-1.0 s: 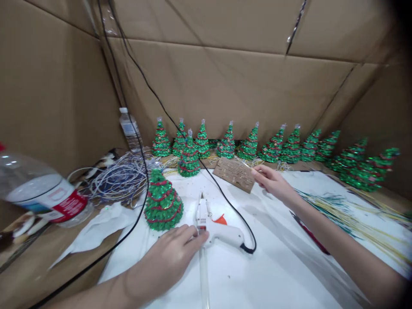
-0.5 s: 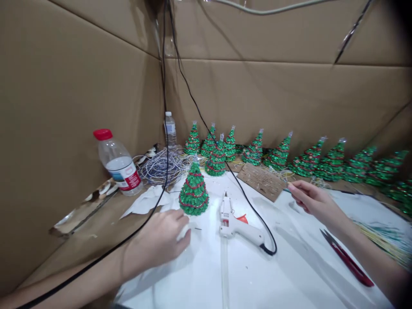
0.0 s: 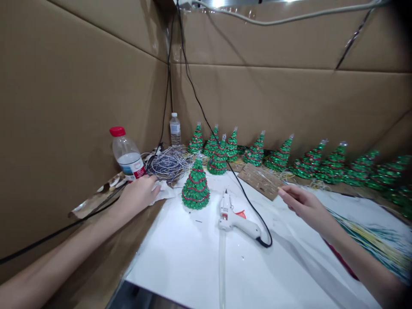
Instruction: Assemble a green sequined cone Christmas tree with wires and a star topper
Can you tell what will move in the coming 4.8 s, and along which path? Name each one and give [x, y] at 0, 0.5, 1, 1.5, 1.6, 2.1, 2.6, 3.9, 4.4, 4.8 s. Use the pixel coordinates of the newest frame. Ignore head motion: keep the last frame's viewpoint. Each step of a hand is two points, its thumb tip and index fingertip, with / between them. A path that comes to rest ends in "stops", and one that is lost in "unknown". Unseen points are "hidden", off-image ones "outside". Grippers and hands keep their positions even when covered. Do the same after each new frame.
corrugated cardboard piece: [260, 181] [260, 181] [261, 179] [290, 202] [301, 210] [297, 228] [298, 230] [251, 190] [239, 192] [238, 193]
wooden-handled awl: [279, 189] [282, 177] [286, 175] [310, 168] [318, 166] [284, 162] [349, 133] [287, 216] [282, 222] [281, 226]
left hand: [159, 185]/[154, 188] [197, 213]/[194, 218] [220, 226]/[217, 235] [234, 187]/[235, 190] [234, 180]/[242, 192] [284, 232]/[282, 236] [303, 248]/[288, 238] [268, 213]/[264, 204] [262, 214]/[257, 203] [260, 216]/[254, 202]
right hand: [279, 191]/[278, 196] [278, 179]/[281, 179] [281, 177]/[281, 178] unknown

